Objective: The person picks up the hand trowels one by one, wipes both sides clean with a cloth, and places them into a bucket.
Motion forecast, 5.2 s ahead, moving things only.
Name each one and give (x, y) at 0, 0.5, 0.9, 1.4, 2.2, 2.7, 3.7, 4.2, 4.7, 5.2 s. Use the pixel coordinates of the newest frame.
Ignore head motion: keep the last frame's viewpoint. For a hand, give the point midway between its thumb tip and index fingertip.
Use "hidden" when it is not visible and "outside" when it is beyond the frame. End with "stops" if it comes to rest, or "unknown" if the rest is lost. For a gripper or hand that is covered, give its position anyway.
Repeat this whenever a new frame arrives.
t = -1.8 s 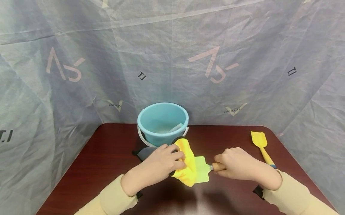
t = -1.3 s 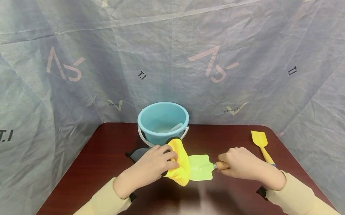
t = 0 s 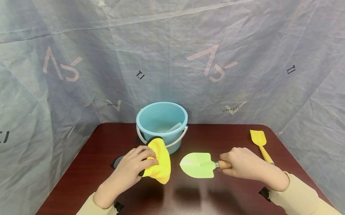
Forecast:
yellow and gray cloth: (157, 161) (154, 150) (165, 144) (176, 142) (191, 151) (193, 156) (191, 158) (185, 159) (179, 159) (171, 160)
left hand: (152, 166) (151, 157) (164, 151) (173, 146) (190, 154) (193, 158) (189, 161) (185, 163) (178, 163) (169, 164)
right hand: (228, 168) (228, 168) (226, 168) (223, 169) (219, 167) (219, 167) (218, 168) (221, 169) (223, 168) (225, 167)

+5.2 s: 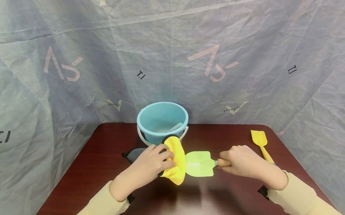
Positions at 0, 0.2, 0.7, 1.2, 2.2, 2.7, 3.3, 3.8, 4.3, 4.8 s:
yellow and gray cloth: (172, 160) (169, 160) (159, 161) (153, 156) (180, 145) (192, 151) (196, 157) (195, 160) (194, 159) (188, 160)
left hand: (170, 164) (167, 167) (156, 169) (150, 163) (178, 149) (191, 155) (194, 161) (194, 164) (191, 165) (187, 164)
right hand: (226, 167) (227, 167) (228, 165) (228, 166) (225, 165) (221, 165) (219, 169) stops

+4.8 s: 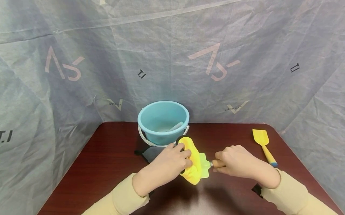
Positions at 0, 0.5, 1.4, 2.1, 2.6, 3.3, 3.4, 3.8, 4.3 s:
green trowel with wooden handle: (204, 165) (204, 165) (207, 162) (211, 153) (211, 150) (207, 150) (206, 150) (204, 152) (204, 154)
yellow and gray cloth: (189, 159) (182, 160) (166, 161) (158, 161) (175, 161) (186, 164) (188, 165) (194, 168) (195, 170)
left hand: (187, 164) (181, 165) (164, 166) (153, 163) (169, 163) (181, 152) (183, 155) (189, 156) (191, 159)
right hand: (220, 170) (223, 170) (227, 167) (231, 161) (232, 157) (227, 157) stops

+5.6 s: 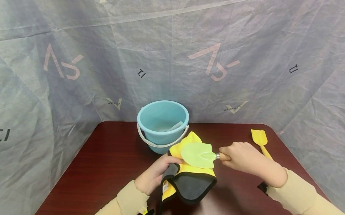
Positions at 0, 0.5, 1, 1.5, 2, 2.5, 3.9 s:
yellow and gray cloth: (189, 170) (184, 168) (178, 168) (172, 169) (167, 170) (161, 167) (187, 171)
left hand: (187, 158) (182, 157) (176, 157) (170, 157) (165, 158) (157, 158) (186, 160)

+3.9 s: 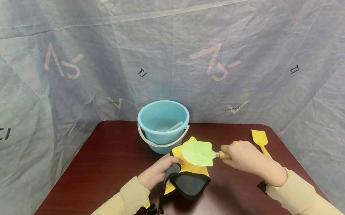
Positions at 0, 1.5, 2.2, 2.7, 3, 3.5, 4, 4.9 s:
yellow and gray cloth: (187, 171) (193, 172) (186, 170) (181, 170) (178, 171) (173, 172) (167, 172) (156, 167)
left hand: (186, 160) (192, 159) (186, 159) (179, 160) (176, 160) (171, 162) (165, 161) (152, 158)

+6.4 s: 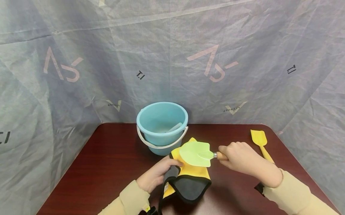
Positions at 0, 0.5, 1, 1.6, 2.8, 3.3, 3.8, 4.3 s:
yellow and gray cloth: (189, 172) (193, 173) (196, 173) (195, 172) (185, 172) (179, 172) (172, 173) (163, 172)
left hand: (187, 162) (192, 158) (195, 161) (193, 161) (183, 162) (177, 162) (172, 162) (161, 161)

